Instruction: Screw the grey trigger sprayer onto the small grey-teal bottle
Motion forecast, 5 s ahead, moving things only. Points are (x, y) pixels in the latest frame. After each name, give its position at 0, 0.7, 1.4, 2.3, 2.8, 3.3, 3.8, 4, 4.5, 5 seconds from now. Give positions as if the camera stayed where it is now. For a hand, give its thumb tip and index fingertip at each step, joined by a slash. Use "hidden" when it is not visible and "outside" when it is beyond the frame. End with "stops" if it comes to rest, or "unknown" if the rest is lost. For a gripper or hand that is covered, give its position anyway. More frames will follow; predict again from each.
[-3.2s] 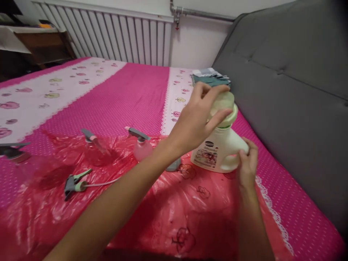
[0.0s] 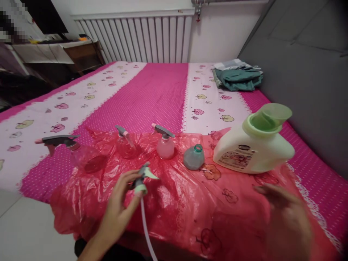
grey trigger sprayer with pale green collar and tube: (141, 180) (263, 151) (210, 141) (203, 145) (201, 146) (199, 147) (200, 143) (199, 143) (199, 139) (200, 139)
left hand: (138, 187)/(139, 175) (187, 161)/(184, 148) (194, 162)/(189, 146) (198, 161)/(194, 147) (197, 160)/(196, 144) (198, 160)/(197, 144) stops
right hand: (280, 198)/(263, 188) (266, 151)/(294, 161) (211, 138)/(215, 138) (199, 144)/(202, 142) (196, 151)/(205, 139) (203, 149)/(200, 142) (201, 145)/(203, 143) (199, 145)/(204, 146) (195, 143)/(203, 143) (197, 146)/(200, 145)

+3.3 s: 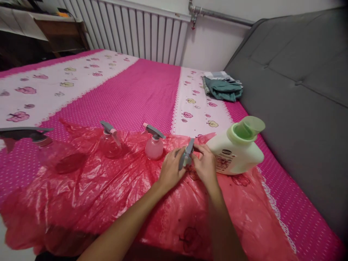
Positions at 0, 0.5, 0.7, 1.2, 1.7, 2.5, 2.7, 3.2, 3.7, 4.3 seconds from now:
grey trigger sprayer with pale green collar and tube: (189, 151) (190, 147) (189, 146) (190, 142) (190, 143) (190, 144) (189, 144) (191, 144) (188, 143) (189, 146)
left hand: (187, 163)/(186, 148) (188, 163)/(184, 147) (188, 164)/(186, 148) (186, 165)/(184, 148) (187, 165)/(185, 147) (187, 164)/(185, 146) (187, 164)/(185, 147) (183, 165)/(183, 147) (190, 150)/(190, 145) (188, 152)/(191, 146)
right hand: (192, 152)/(190, 146) (191, 148)/(192, 147) (189, 149)/(193, 149) (185, 146)/(192, 146) (187, 149)/(189, 148) (190, 152)/(191, 151) (189, 151)/(192, 148) (184, 149)/(191, 149) unknown

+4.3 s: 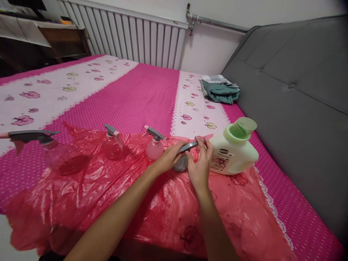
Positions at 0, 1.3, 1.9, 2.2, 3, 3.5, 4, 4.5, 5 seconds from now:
left hand: (187, 153)/(190, 147) (186, 155)/(189, 148) (186, 155)/(190, 150) (185, 161)/(177, 138) (183, 157)/(184, 152) (183, 155)/(185, 150) (182, 162)/(185, 148) (182, 162)/(182, 148) (182, 161)/(182, 150)
right hand: (190, 150)/(195, 138) (182, 150)/(188, 153) (190, 150)/(181, 151) (185, 152)/(185, 147) (180, 149)/(189, 152) (187, 161)/(182, 150) (184, 153)/(188, 150) (182, 149)/(187, 150) (184, 153)/(185, 151)

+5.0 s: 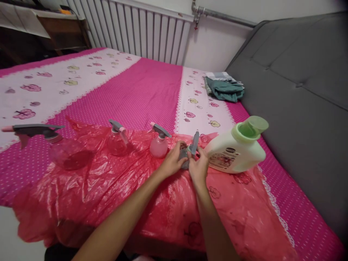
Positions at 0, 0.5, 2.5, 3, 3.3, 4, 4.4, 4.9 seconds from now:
round pale pink spray bottle: (159, 145) (159, 145) (159, 145) (159, 145) (159, 145) (159, 145) (157, 147) (160, 137)

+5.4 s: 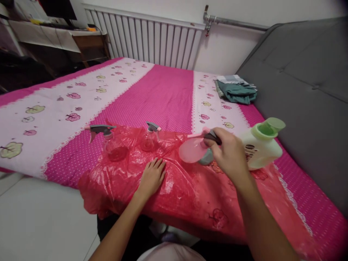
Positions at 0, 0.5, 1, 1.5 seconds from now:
round pale pink spray bottle: (195, 149) (188, 176) (183, 173) (181, 173)
left hand: (164, 171)/(166, 164) (184, 138)/(183, 132) (186, 133)/(185, 129) (190, 135)/(190, 130)
right hand: (207, 141)/(208, 143) (199, 168)/(194, 171) (188, 168)/(184, 171) (184, 168)/(182, 171)

